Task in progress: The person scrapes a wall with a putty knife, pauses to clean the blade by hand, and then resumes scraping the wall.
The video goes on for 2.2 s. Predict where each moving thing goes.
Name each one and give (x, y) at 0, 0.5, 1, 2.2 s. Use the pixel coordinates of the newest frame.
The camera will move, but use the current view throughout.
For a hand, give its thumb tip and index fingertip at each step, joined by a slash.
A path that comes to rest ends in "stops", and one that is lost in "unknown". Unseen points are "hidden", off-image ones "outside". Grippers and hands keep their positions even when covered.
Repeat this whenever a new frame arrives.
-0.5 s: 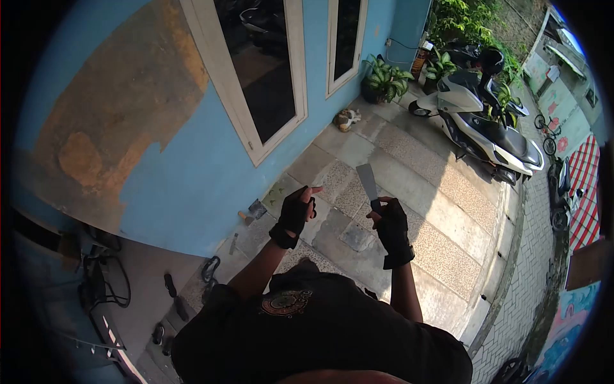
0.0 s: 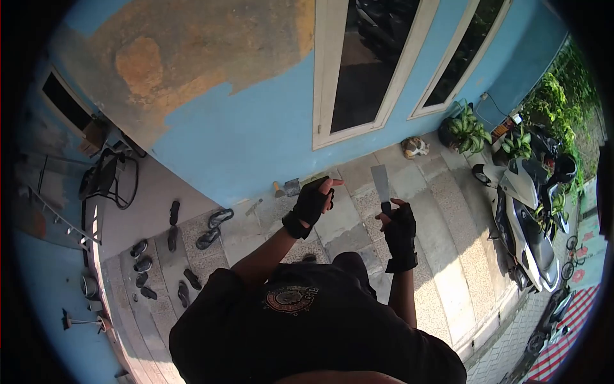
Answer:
metal putty knife with dark handle: (383, 190) (354, 152) (346, 146) (259, 89)
left hand: (329, 179)/(342, 185) (305, 164)/(318, 164) (312, 173)/(320, 170) (251, 90)/(264, 88)
right hand: (381, 216)/(390, 203) (367, 171)/(366, 158) (360, 159)/(354, 149) (276, 91)/(274, 91)

